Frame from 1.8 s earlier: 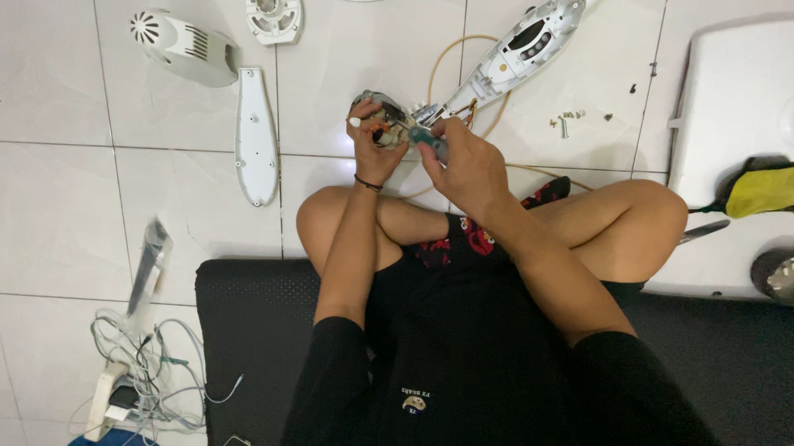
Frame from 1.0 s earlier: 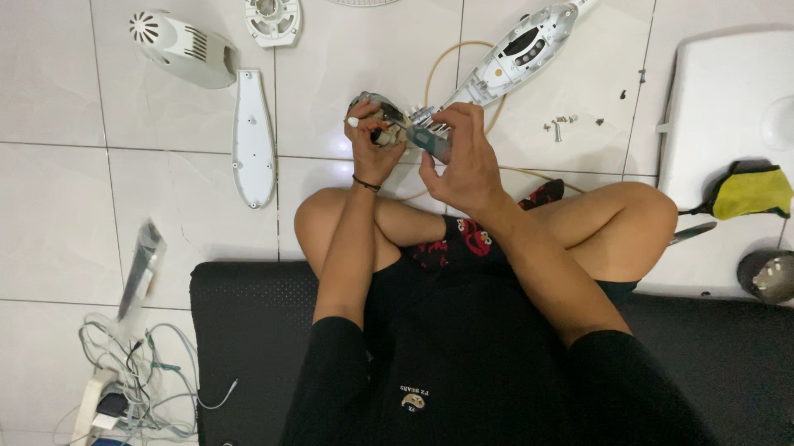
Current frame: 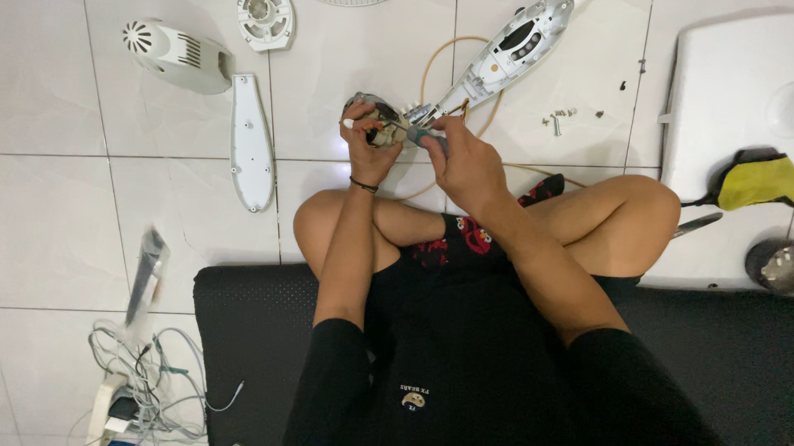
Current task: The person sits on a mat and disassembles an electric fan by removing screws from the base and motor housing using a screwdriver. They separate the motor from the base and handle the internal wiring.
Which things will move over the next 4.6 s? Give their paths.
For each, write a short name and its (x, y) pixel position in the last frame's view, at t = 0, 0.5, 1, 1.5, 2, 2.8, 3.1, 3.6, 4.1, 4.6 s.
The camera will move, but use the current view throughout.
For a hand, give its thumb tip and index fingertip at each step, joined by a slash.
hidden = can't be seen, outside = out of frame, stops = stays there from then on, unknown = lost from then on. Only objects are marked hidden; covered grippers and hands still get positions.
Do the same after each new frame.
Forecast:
right hand: (424, 140)/(438, 124) (427, 144)/(443, 124) (425, 151)/(449, 118) (429, 135)/(446, 114) (441, 139)/(451, 132) (441, 138)/(453, 131) (431, 142)/(443, 133) (430, 145)/(440, 136) (420, 153)/(432, 129) (418, 152)/(437, 138)

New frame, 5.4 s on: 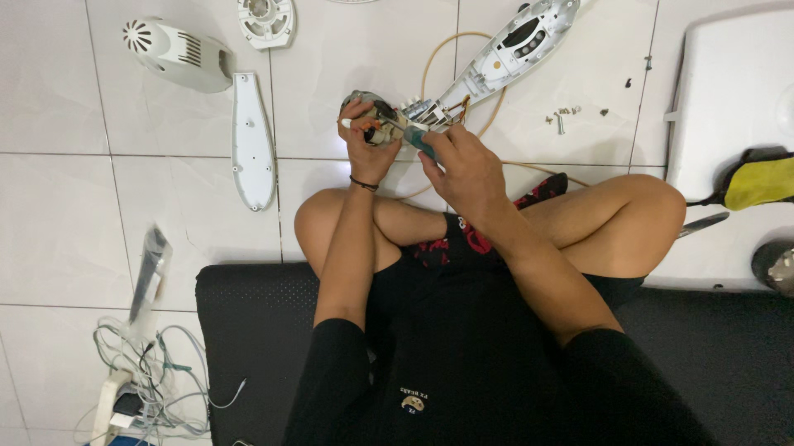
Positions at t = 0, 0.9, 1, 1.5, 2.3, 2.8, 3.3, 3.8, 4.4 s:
teal and gray screwdriver: (416, 136) (417, 132) (417, 133) (416, 137) (419, 132) (428, 135) (470, 116) (445, 115) (423, 114)
left hand: (398, 132)/(375, 112) (398, 133)/(374, 115) (399, 133)/(376, 117) (398, 134)/(376, 124) (399, 134)/(376, 125) (399, 136)/(377, 122) (401, 131)/(329, 108) (402, 142)/(346, 110) (395, 146)/(338, 109)
right hand: (422, 156)/(427, 137) (430, 150)/(429, 137) (430, 152)/(428, 138) (431, 159)/(426, 151) (422, 146)/(437, 134) (438, 149)/(454, 132) (455, 111)/(457, 106) (394, 119)/(394, 105) (403, 114)/(406, 106)

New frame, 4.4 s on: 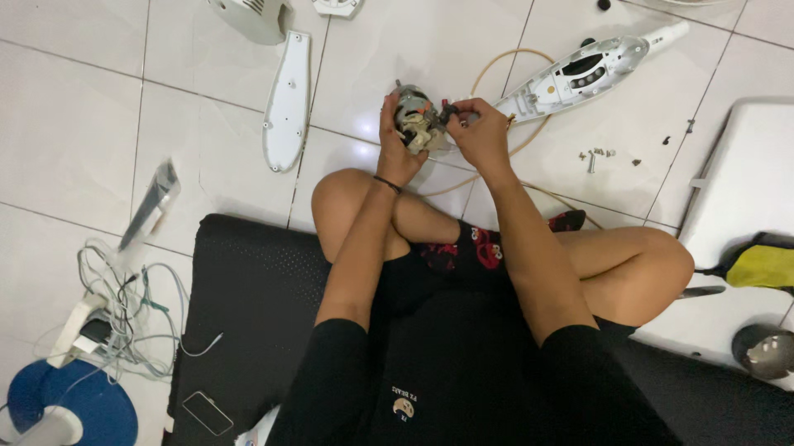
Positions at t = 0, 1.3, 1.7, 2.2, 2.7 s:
teal and gray screwdriver: (469, 120) (440, 167) (424, 171) (439, 187) (547, 222)
metal fan motor with white stand: (417, 120) (408, 105) (407, 107) (413, 110) (413, 110)
small black capacitor with wires: (447, 113) (413, 110) (398, 114) (369, 125) (350, 131)
left hand: (432, 145)/(387, 95) (428, 140)/(370, 99) (415, 146)/(362, 109) (365, 131)/(356, 113) (343, 126)/(345, 120)
right hand: (450, 116)/(454, 109) (419, 107)/(425, 105) (400, 110)/(406, 108) (405, 142)/(404, 135) (584, 194)/(583, 188)

